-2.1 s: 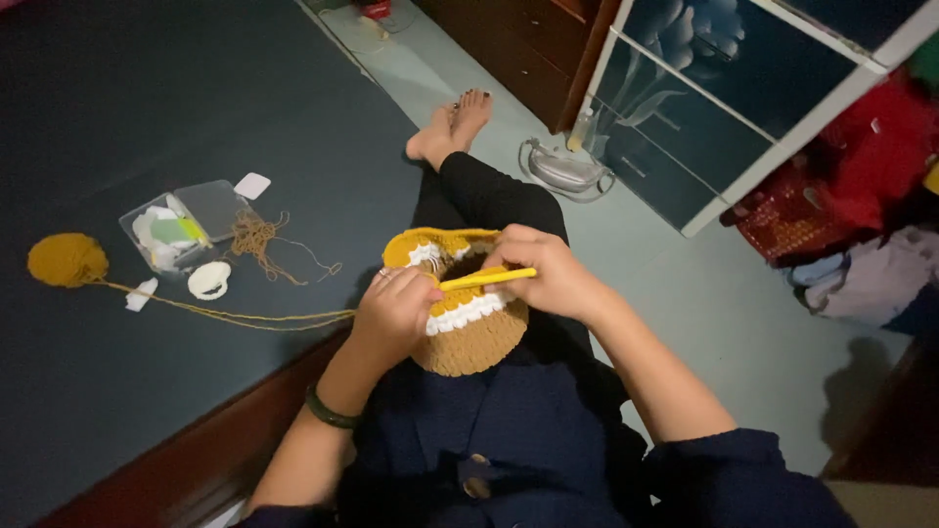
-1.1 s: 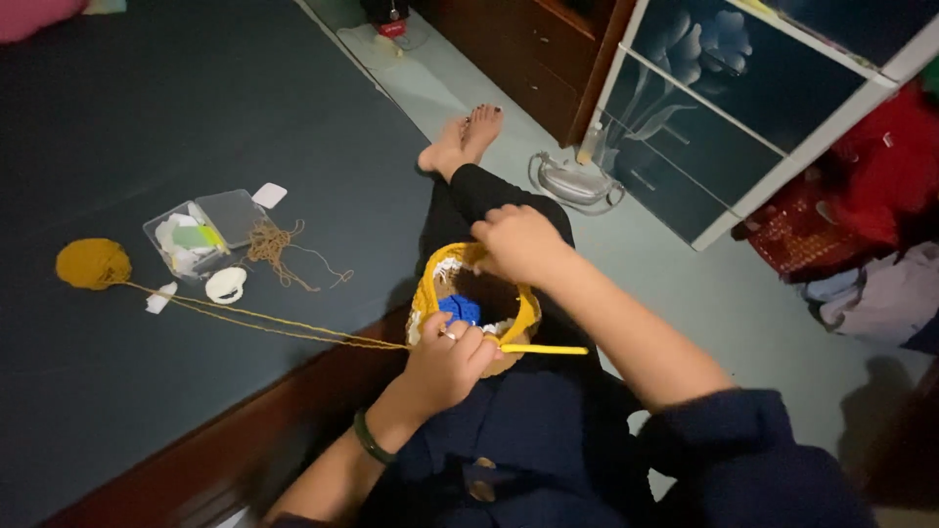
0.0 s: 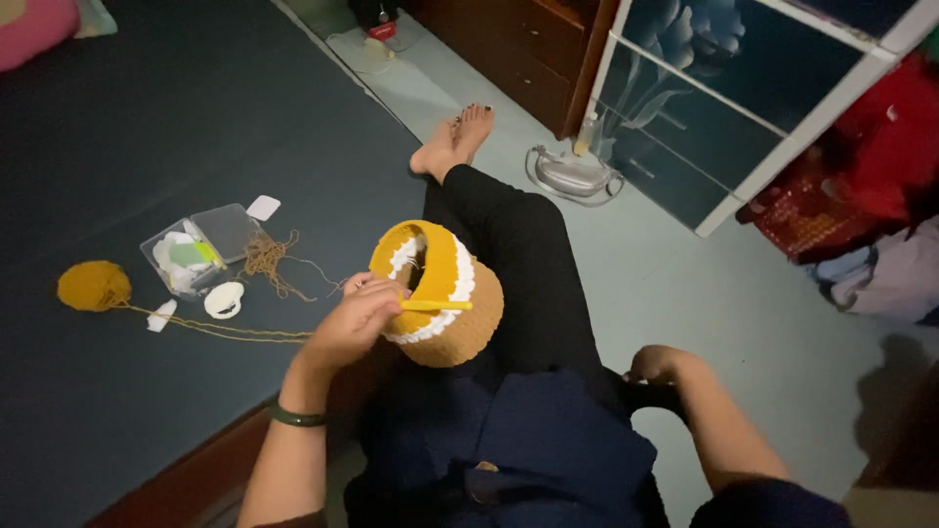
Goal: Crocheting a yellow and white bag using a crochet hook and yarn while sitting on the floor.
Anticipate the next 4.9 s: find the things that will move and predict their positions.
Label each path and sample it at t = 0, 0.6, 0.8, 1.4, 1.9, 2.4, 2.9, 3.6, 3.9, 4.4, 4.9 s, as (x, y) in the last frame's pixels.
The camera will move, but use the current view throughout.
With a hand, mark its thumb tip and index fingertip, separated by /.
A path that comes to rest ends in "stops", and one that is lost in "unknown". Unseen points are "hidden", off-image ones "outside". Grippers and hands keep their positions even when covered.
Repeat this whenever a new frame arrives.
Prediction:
yellow, white and tan crocheted bag: (440, 295) (446, 297) (439, 288) (466, 282) (475, 302) (479, 312) (476, 315) (471, 319) (468, 310) (484, 320) (476, 320)
yellow crochet hook: (431, 305) (448, 294) (404, 268) (504, 222) (531, 299) (520, 299) (520, 298) (511, 295) (517, 290) (518, 304) (514, 315)
left hand: (400, 306)/(397, 318) (418, 301)/(413, 308) (384, 281)/(397, 286) (467, 246)/(464, 254) (533, 307)/(510, 308) (471, 299)/(475, 285) (480, 339)/(445, 302) (449, 307)/(466, 314) (509, 324)/(484, 282) (476, 320)/(505, 277) (471, 330)/(485, 293)
right hand: (636, 385)/(632, 377) (610, 353)/(616, 345) (610, 357)/(615, 348) (628, 308)/(626, 300) (537, 300)/(520, 268) (524, 300)/(500, 296) (526, 300)/(500, 299) (513, 297)/(497, 294) (519, 294)/(501, 287) (526, 304)/(505, 296) (524, 318)/(491, 307)

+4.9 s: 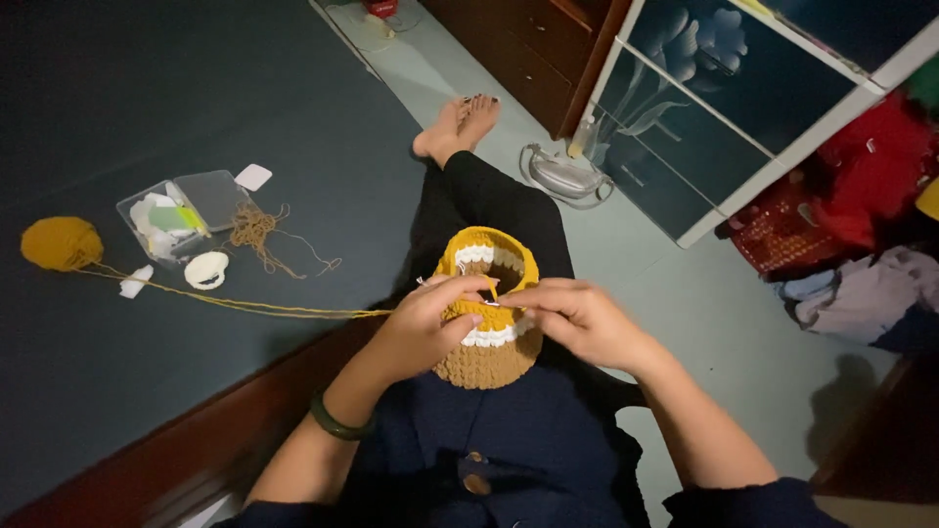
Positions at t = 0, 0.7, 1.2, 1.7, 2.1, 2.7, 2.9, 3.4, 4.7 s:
yellow, white and tan crocheted bag: (483, 311) (484, 301) (481, 290) (481, 299) (478, 300) (477, 295) (478, 300) stops
yellow crochet hook: (524, 308) (530, 320) (522, 320) (508, 323) (533, 332) (513, 315) (517, 314) (546, 314) (533, 312)
left hand: (476, 320)/(494, 284) (482, 327)/(492, 292) (487, 327)/(489, 287) (504, 326)/(478, 284) (495, 326)/(493, 298) (500, 310)/(497, 289) (503, 329)/(484, 268) (510, 340)/(504, 282) (484, 323)/(492, 309)
right hand: (533, 311)/(500, 298) (539, 339)/(511, 321) (532, 352)/(501, 315) (513, 331)/(511, 309) (534, 340)/(519, 320) (519, 325)/(504, 301) (519, 323)/(510, 302) (559, 306)/(536, 316) (549, 321)/(510, 317)

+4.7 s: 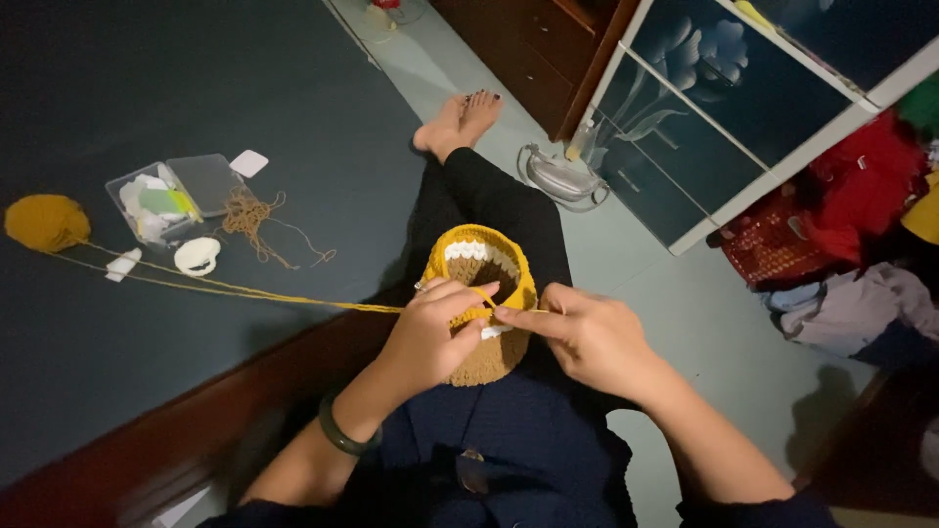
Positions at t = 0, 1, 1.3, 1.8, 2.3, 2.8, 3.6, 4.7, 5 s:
yellow crochet hook: (534, 312) (535, 323) (524, 321) (523, 318) (550, 322) (544, 326) (530, 325) (524, 320) (506, 318)
left hand: (484, 322)/(493, 308) (499, 333)/(497, 308) (499, 329)/(496, 310) (502, 329)/(494, 310) (501, 357)/(494, 344) (499, 355)/(497, 345) (494, 342)/(496, 331) (483, 327)/(495, 315) (502, 329)/(487, 286)
right hand: (549, 323)/(510, 317) (538, 329)/(527, 320) (535, 338)/(501, 313) (531, 325)/(513, 314) (556, 318)/(543, 327) (558, 323)/(536, 331) (541, 328)/(512, 317) (529, 334)/(499, 318) (510, 324)/(508, 306)

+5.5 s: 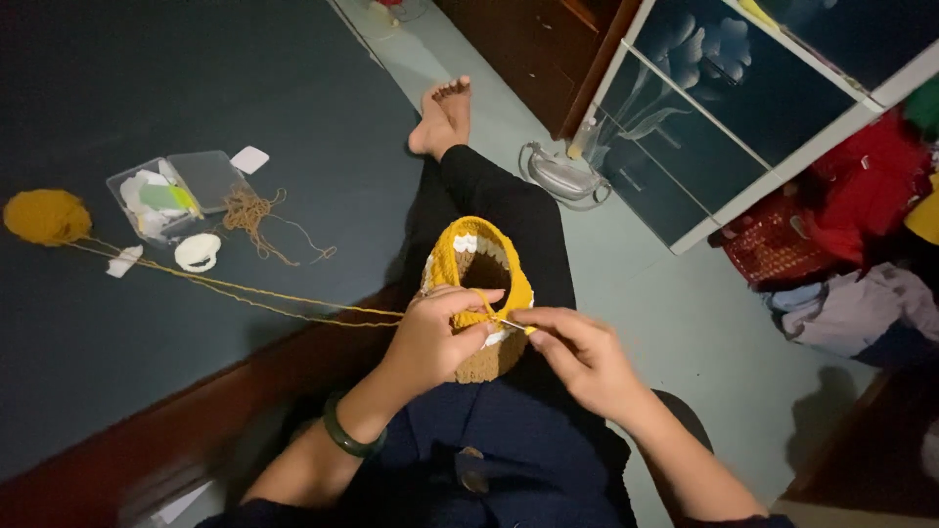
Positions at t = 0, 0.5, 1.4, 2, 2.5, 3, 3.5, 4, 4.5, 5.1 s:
yellow crochet hook: (530, 331) (515, 315) (550, 331) (527, 315) (522, 318) (516, 322) (522, 323) (531, 317) (547, 322) (521, 323)
left hand: (493, 327)/(495, 313) (497, 324)/(484, 262) (503, 350)/(504, 340) (476, 324)/(489, 311) (481, 321)/(487, 315) (497, 332)/(493, 288) (501, 331)/(500, 318) (503, 333)/(504, 308) (504, 343)/(507, 332) (499, 328)/(497, 318)
right hand: (540, 334)/(517, 318) (519, 323)/(509, 304) (563, 327)/(545, 332) (542, 320)/(500, 312) (534, 330)/(496, 316) (523, 327)/(512, 321) (534, 339)/(500, 313) (536, 326)/(522, 320) (564, 318)/(542, 325) (529, 326)/(501, 307)

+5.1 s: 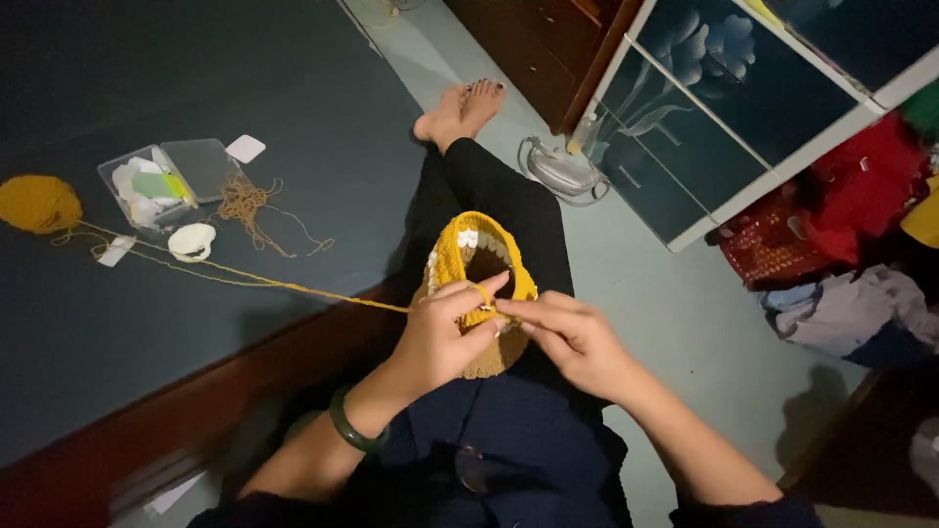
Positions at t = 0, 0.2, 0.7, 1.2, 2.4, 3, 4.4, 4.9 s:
yellow crochet hook: (522, 320) (516, 319) (536, 315) (525, 318) (525, 326) (524, 329) (500, 313) (521, 320)
left hand: (500, 325)/(498, 314) (500, 325)/(502, 303) (478, 323)/(492, 307) (486, 322)/(492, 311) (475, 331)/(478, 324) (481, 328)/(483, 317) (501, 319)/(490, 290) (488, 330)/(488, 290)
right hand: (530, 323)/(502, 304) (524, 317)/(490, 302) (543, 323)/(507, 312) (528, 332)/(499, 310) (522, 328)/(490, 319) (523, 342)/(491, 318) (503, 318)/(501, 294) (524, 326)/(512, 313)

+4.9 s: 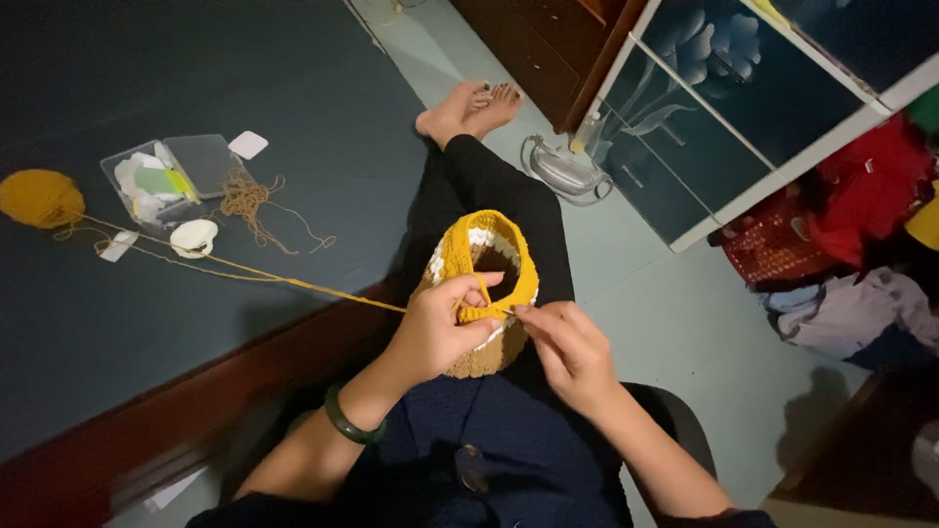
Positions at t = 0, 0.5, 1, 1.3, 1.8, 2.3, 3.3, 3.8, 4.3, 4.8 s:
yellow crochet hook: (527, 317) (541, 318) (546, 318) (541, 328) (511, 309) (545, 313) (505, 291) (514, 282) (518, 277) (523, 283)
left hand: (494, 326)/(494, 286) (487, 334)/(506, 306) (481, 341)/(507, 311) (482, 345)/(511, 323) (495, 304)/(498, 269) (509, 328)/(500, 302) (473, 292)/(472, 309) (454, 279)/(452, 298) (465, 284)/(455, 293) (476, 284)/(458, 297)
right hand: (530, 323)/(518, 309) (550, 318)/(525, 316) (552, 321)/(526, 318) (553, 329)/(529, 324) (517, 316)/(498, 293) (555, 313)/(533, 310) (512, 295)/(514, 288) (574, 206)/(541, 201) (496, 295)/(495, 289) (517, 302)/(526, 295)

